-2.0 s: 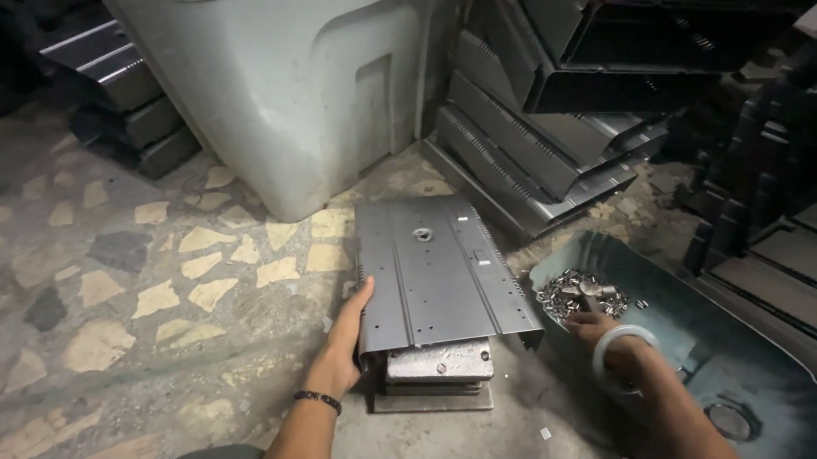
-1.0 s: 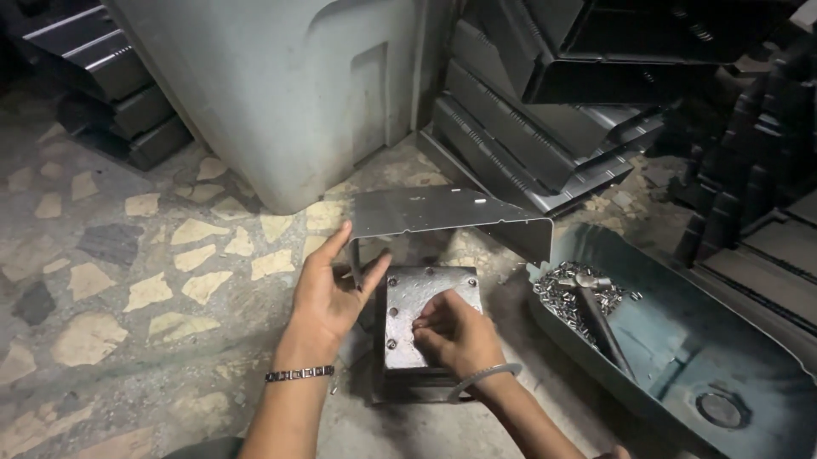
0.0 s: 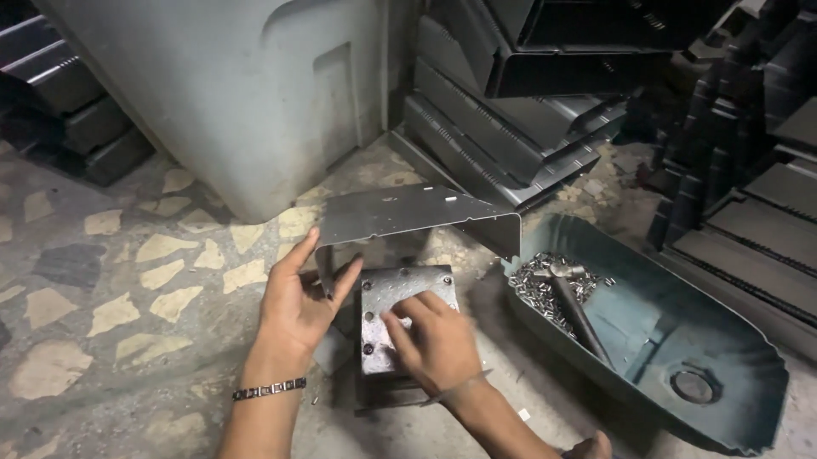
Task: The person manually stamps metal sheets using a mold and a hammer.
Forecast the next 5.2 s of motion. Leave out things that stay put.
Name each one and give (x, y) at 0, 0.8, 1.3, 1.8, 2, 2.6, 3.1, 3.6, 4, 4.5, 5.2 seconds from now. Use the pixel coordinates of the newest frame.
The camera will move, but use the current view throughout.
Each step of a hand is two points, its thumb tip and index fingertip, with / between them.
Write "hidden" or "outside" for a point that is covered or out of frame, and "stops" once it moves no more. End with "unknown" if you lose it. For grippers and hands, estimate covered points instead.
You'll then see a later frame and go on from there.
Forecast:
folded gray metal sheet cover: (415, 219) (405, 251) stops
hammer with dark handle: (573, 311) (573, 311) (573, 311) (573, 311) (573, 311) (573, 311) (570, 301) (564, 223) (440, 343) (431, 313) (474, 298)
left hand: (313, 232)/(324, 229) (368, 283)/(372, 295) (379, 278)/(372, 302) (376, 279)/(370, 297) (377, 276)/(372, 291) (377, 278)/(371, 284) (380, 281)/(372, 298) (378, 280)/(362, 292) (375, 279)/(374, 300) (371, 279)/(373, 291) (376, 281)/(378, 291)
right hand: (387, 325)/(394, 314) (492, 268)/(485, 278) (484, 283)/(483, 273) (467, 286)/(486, 277) (469, 285)/(483, 278) (470, 284)/(488, 276) (568, 304)/(588, 301) (552, 245)/(547, 270) (445, 391)/(460, 378) (431, 376)/(454, 364) (462, 378)/(493, 345)

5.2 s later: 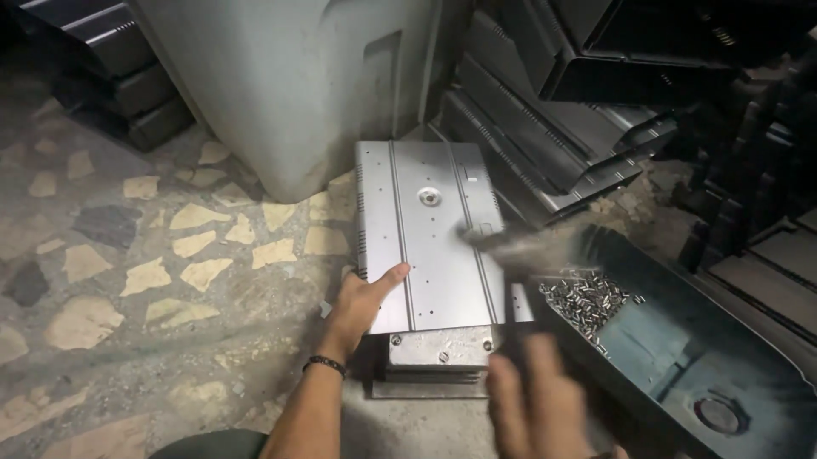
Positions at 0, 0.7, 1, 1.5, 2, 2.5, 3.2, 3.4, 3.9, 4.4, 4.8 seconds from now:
folded gray metal sheet cover: (434, 236) (432, 236) (434, 232) (432, 231) (440, 234) (444, 244) (477, 148) (400, 153) (203, 291) (141, 309) (200, 275)
hammer with dark handle: (514, 293) (479, 318) (564, 309) (573, 247) (595, 314) stops
square steel mold block: (437, 356) (437, 356) (437, 356) (437, 356) (437, 356) (437, 356) (437, 356) (437, 356) (437, 356) (440, 318) (440, 315)
left hand: (405, 267)/(404, 279) (403, 270)/(389, 276) (403, 265)/(375, 273) (402, 262)/(375, 272) (403, 264)/(387, 273) (382, 255)/(388, 267) (382, 114)/(406, 133) (390, 161)/(375, 181) (217, 311)/(157, 241) (211, 352)/(185, 296) (433, 393)/(393, 277)
right hand: (493, 372)/(525, 343) (484, 368)/(501, 346) (502, 357)/(522, 348) (574, 279)/(596, 282) (499, 271)/(506, 269) (510, 275)/(510, 290) (521, 272)/(476, 275) (482, 279)/(440, 270) (491, 275)/(470, 274) (433, 343)/(480, 288) (430, 376)/(488, 287)

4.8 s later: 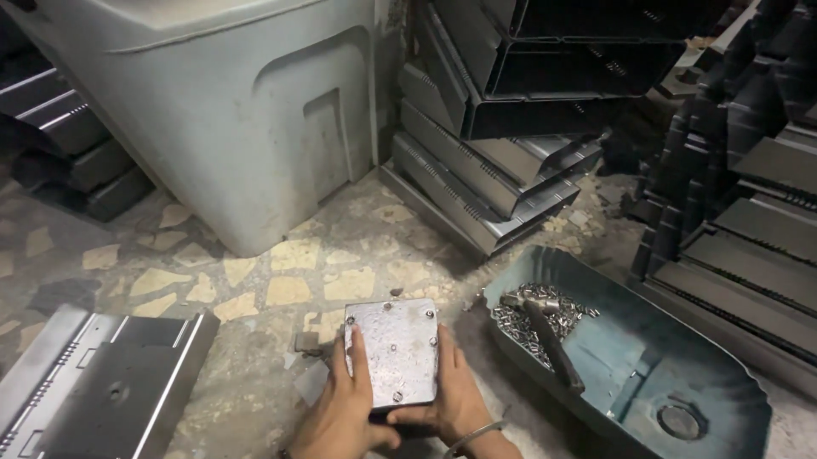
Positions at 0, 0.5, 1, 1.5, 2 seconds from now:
square steel mold block: (392, 357) (392, 324) (390, 281) (392, 262) (389, 264)
left hand: (396, 439)/(346, 324) (394, 370)/(344, 284) (393, 322)/(341, 248) (393, 307)/(331, 249) (387, 273)/(364, 262)
right hand: (392, 421)/(444, 321) (393, 377)/(444, 288) (397, 329)/(439, 249) (421, 277)/(453, 241) (505, 358)/(485, 314)

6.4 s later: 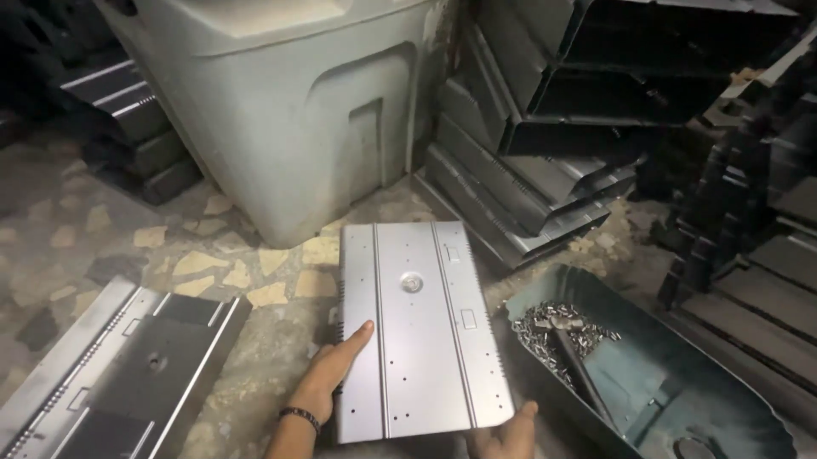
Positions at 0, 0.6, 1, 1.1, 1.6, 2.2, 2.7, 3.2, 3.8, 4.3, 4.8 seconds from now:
folded gray metal sheet cover: (416, 325) (417, 286) (444, 211) (436, 227) (399, 342) (383, 349) (391, 348) (398, 346) (302, 277) (231, 285) (222, 283)
left hand: (369, 324)/(363, 355) (356, 308)/(257, 286) (396, 359)/(334, 160) (408, 373)/(341, 192) (332, 307)/(341, 318) (330, 308)/(322, 332) (334, 307)/(326, 332) (340, 305)/(333, 327) (253, 326)/(302, 350) (299, 295)/(354, 275) (293, 296)/(350, 275)
right hand: (480, 438)/(503, 406) (516, 312)/(504, 301) (570, 242)/(532, 218) (544, 266)/(498, 226) (455, 321)/(463, 325) (439, 332)/(437, 333) (443, 325)/(448, 330) (453, 326)/(460, 326) (556, 282)/(553, 278) (530, 344)/(536, 333) (537, 326)/(539, 321)

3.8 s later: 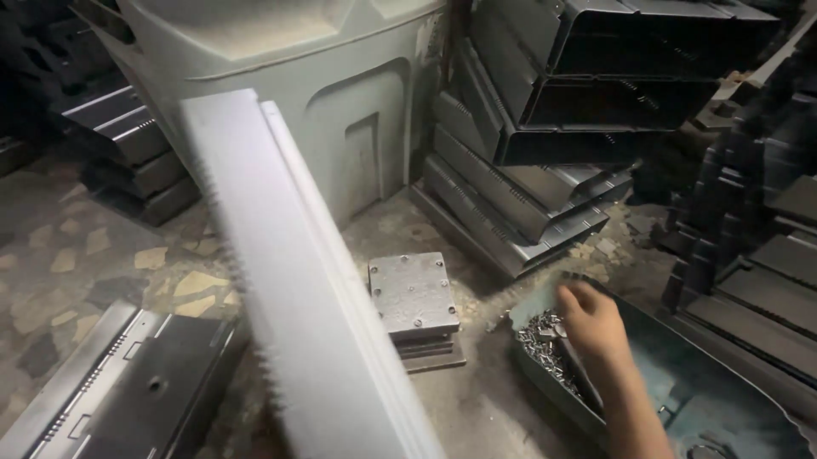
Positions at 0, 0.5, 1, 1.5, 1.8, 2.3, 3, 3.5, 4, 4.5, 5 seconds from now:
folded gray metal sheet cover: (306, 293) (237, 301) (228, 299) (267, 295) (245, 290) (265, 289) (387, 330) (392, 344) (408, 360) (405, 366) (409, 370)
left hand: (258, 343)/(307, 366) (304, 310)/(358, 289) (298, 311)/(354, 290) (308, 306)/(358, 292) (305, 304)/(358, 290) (299, 305)/(352, 298) (295, 305)/(323, 313) (323, 308)/(327, 331) (352, 328)/(352, 357) (350, 331)/(344, 354) (356, 331)/(349, 348)
right hand: (561, 293)/(559, 289) (538, 355)/(544, 343) (544, 337)/(546, 332) (443, 269)/(447, 265) (421, 278)/(430, 274) (418, 276)/(428, 273) (470, 295)/(467, 287) (453, 319)/(453, 305) (465, 334)/(475, 330) (455, 340)/(475, 335) (459, 343)/(474, 337)

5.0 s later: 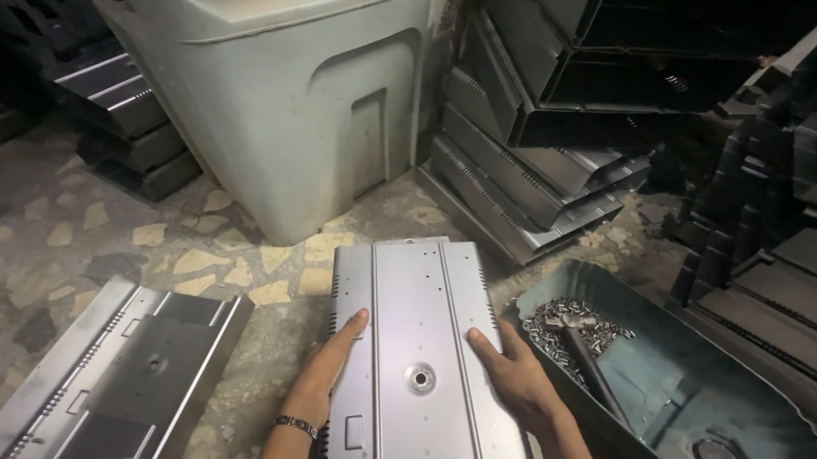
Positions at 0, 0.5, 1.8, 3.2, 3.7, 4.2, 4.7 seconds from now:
left hand: (364, 314)/(356, 331) (327, 330)/(333, 308) (353, 308)/(345, 323) (354, 309)/(339, 327) (355, 309)/(345, 328) (354, 308)/(340, 331) (355, 303)/(350, 326)
right hand: (470, 329)/(484, 324) (500, 346)/(512, 305) (474, 314)/(480, 316) (472, 314)/(478, 320) (477, 317)/(478, 318) (475, 317)/(487, 321) (552, 314)/(567, 311)

